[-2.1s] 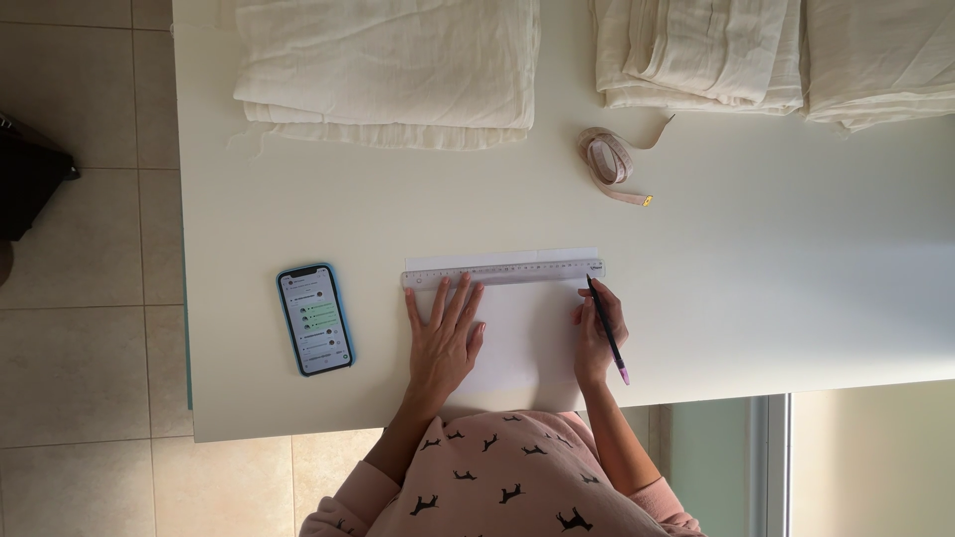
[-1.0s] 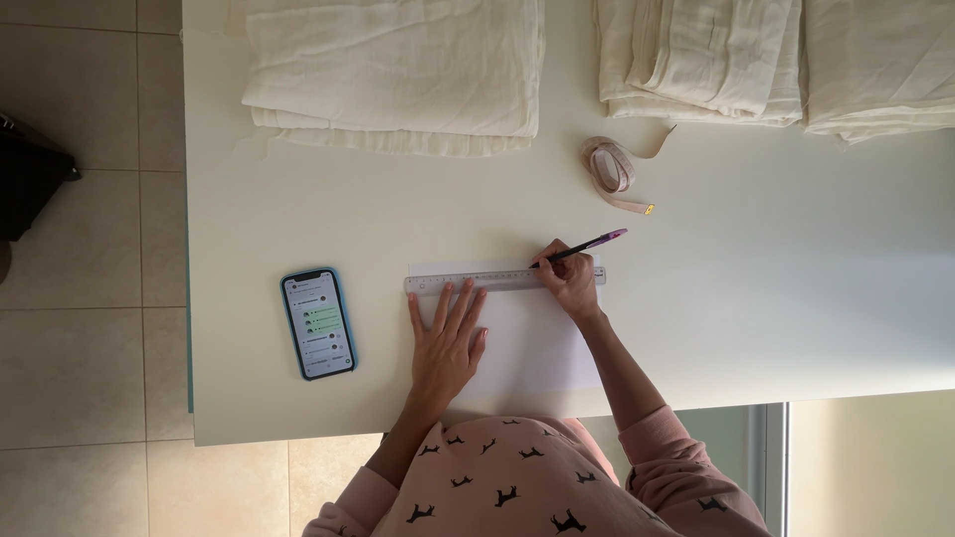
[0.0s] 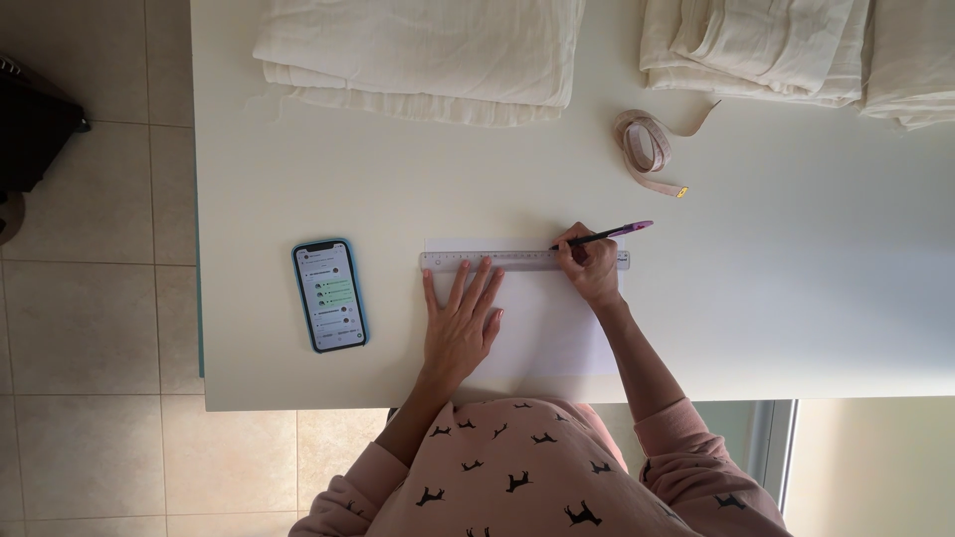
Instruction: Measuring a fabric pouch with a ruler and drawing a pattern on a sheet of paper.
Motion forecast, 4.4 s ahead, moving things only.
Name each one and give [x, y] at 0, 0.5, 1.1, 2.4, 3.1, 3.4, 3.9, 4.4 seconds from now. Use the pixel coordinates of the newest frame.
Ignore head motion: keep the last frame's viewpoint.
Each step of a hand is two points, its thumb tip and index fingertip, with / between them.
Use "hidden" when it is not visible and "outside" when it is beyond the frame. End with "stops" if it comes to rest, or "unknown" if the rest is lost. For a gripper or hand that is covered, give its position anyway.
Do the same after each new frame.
clear plastic ruler: [524, 260] [525, 259] [518, 256] [521, 338] stops
black pen with purple end: [601, 236] [623, 258] [572, 285] [574, 363] stops
white sheet of paper: [524, 310] [524, 310] [524, 310] [521, 290] stops
left hand: [501, 310]/[505, 272] [501, 310]/[506, 271] [508, 357]/[526, 334] [494, 389]/[497, 351] stops
right hand: [561, 244]/[556, 247] [590, 228]/[578, 226] [574, 252]/[579, 269] [550, 346]/[577, 338] stops

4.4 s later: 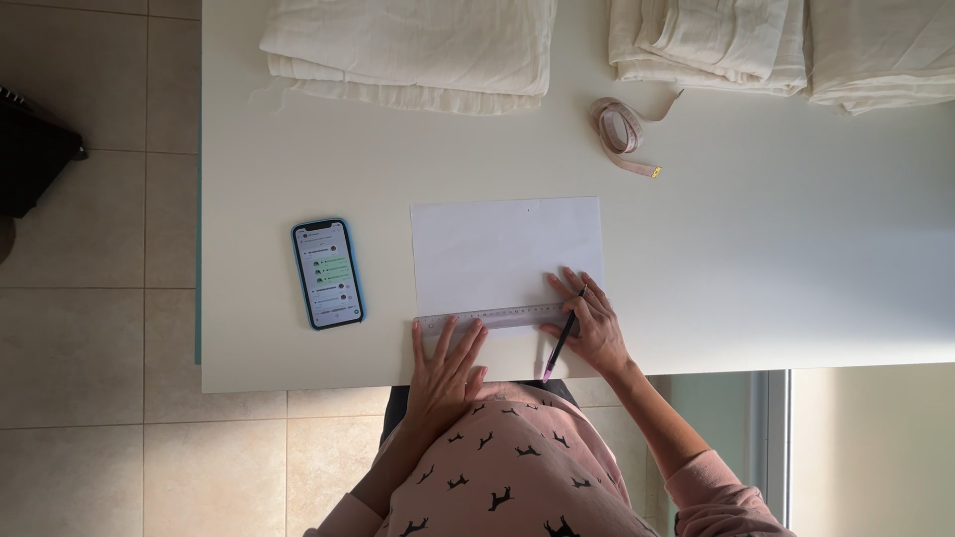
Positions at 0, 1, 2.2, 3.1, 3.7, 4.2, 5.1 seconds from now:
clear plastic ruler: [512, 316] [512, 319] [514, 318] [515, 322] [515, 319] [565, 222] [511, 283]
black pen with purple end: [563, 336] [571, 343] [579, 295] [633, 320] [586, 347] [597, 318] [573, 266]
left hand: [483, 368]/[486, 329] [482, 368]/[485, 330] [483, 370]/[488, 331] [485, 369]/[489, 330] [501, 372]/[515, 346] [497, 356]/[516, 329] [520, 303]/[520, 240]
right hand: [538, 324]/[565, 315] [550, 316]/[567, 317] [541, 285]/[546, 313] [583, 278]/[568, 279] [570, 322]/[568, 318] [600, 293]/[600, 273] [568, 230]/[570, 224]

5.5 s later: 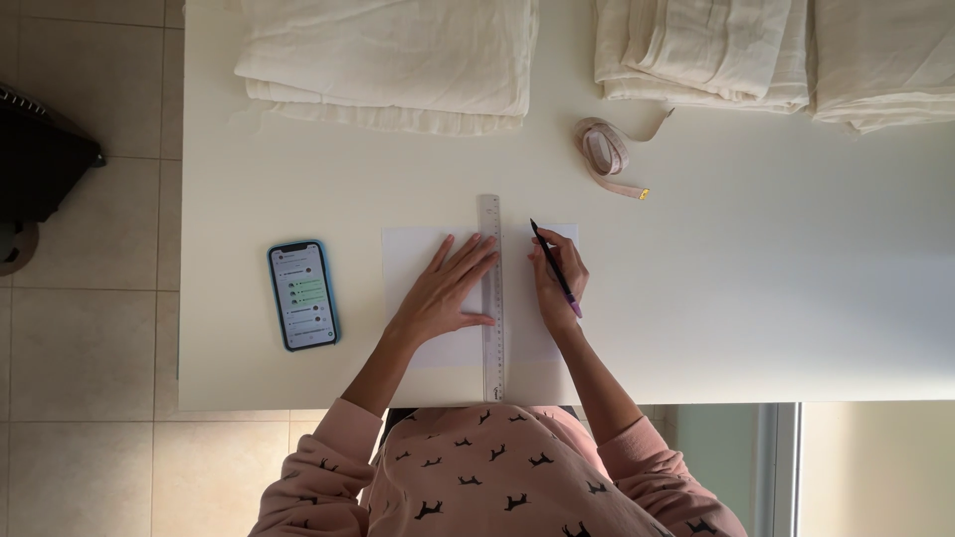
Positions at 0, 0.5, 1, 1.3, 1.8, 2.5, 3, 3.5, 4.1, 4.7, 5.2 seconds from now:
black pen with purple end: [555, 268] [553, 237] [548, 238] stops
right hand: [539, 245]/[539, 232] [532, 229]/[522, 237] stops

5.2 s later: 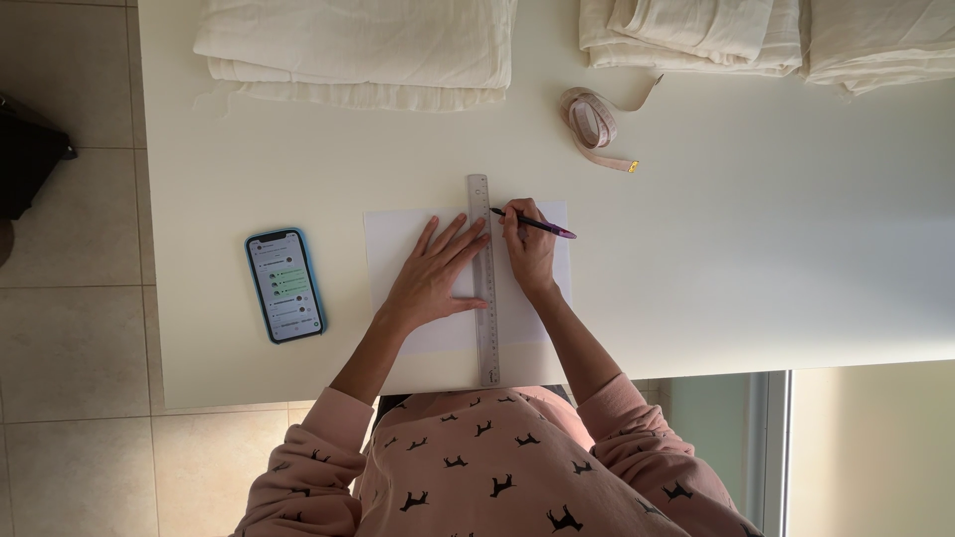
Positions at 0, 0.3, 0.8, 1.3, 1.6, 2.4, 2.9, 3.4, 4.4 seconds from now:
clear plastic ruler: [483, 280] [484, 281] [484, 280] [484, 279] [484, 282] [484, 280] [484, 281] [484, 281] [603, 281]
black pen with purple end: [533, 222] [538, 234] [544, 311] [541, 293] [537, 238] [545, 297] [544, 328] [550, 327] [571, 336]
left hand: [491, 305]/[490, 236] [490, 306]/[489, 237] [490, 306]/[489, 238] [489, 306]/[489, 237] [490, 306]/[489, 237] [490, 306]/[488, 238] [490, 304]/[489, 238] [491, 304]/[489, 237] [415, 262]/[438, 231]
right hand: [513, 208]/[503, 215] [515, 227]/[507, 237] [519, 307]/[511, 318] [517, 286]/[508, 296] [516, 230]/[507, 240] [520, 290]/[512, 300] [519, 329]/[512, 339] [523, 329]/[520, 345] [560, 318]/[549, 304]

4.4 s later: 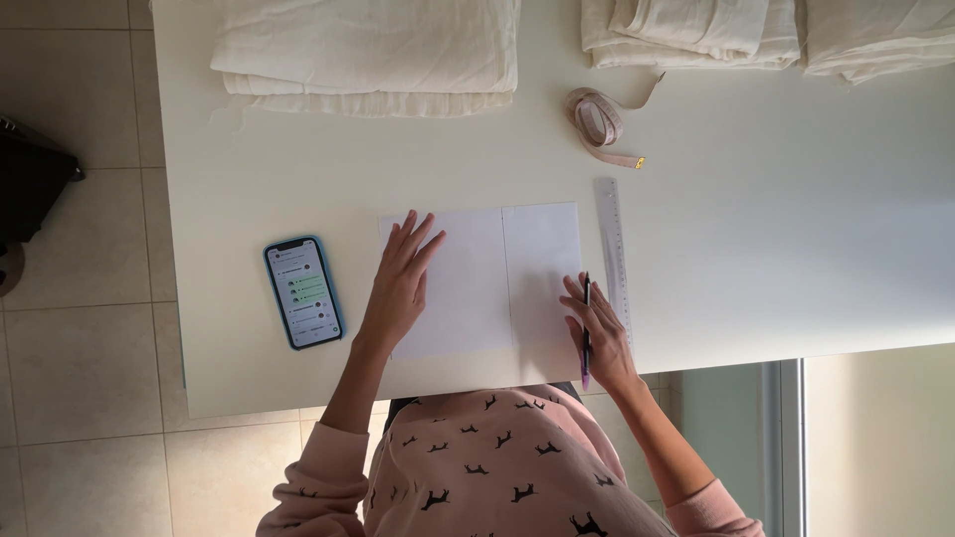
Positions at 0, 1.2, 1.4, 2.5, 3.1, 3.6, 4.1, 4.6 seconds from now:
black pen with purple end: [585, 330] [598, 355] [597, 354] [780, 352] [704, 290] [700, 283] stops
white sheet of paper: [483, 279] [492, 312] stops
left hand: [428, 261]/[451, 230] [424, 353]/[433, 326] [424, 352]/[433, 326] [69, 398]/[53, 342] [361, 332]/[260, 329] [329, 287]/[238, 277] [330, 286]/[253, 269] [427, 354]/[430, 311]
right hand: [573, 313]/[562, 299] [588, 334]/[575, 328] [586, 333]/[574, 327] [788, 334]/[751, 317] [700, 293]/[694, 313] [696, 287]/[691, 308] [687, 286]/[698, 282] [597, 292]/[604, 269]

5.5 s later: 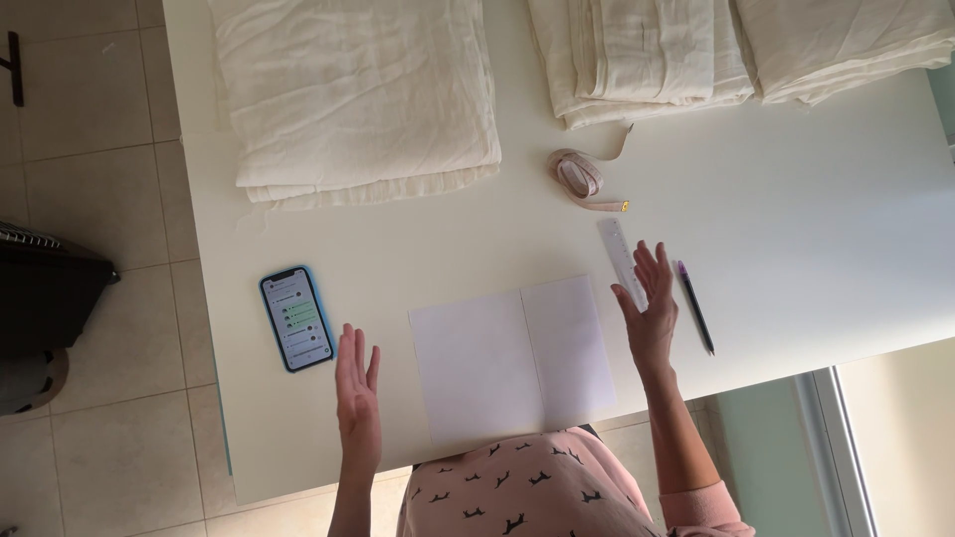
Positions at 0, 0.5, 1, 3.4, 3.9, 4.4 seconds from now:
left hand: [363, 392]/[348, 335] [338, 378]/[354, 342] [357, 356]/[357, 322] unknown
right hand: [610, 291]/[658, 246] [630, 296]/[657, 266] [634, 300]/[631, 274] outside outside outside

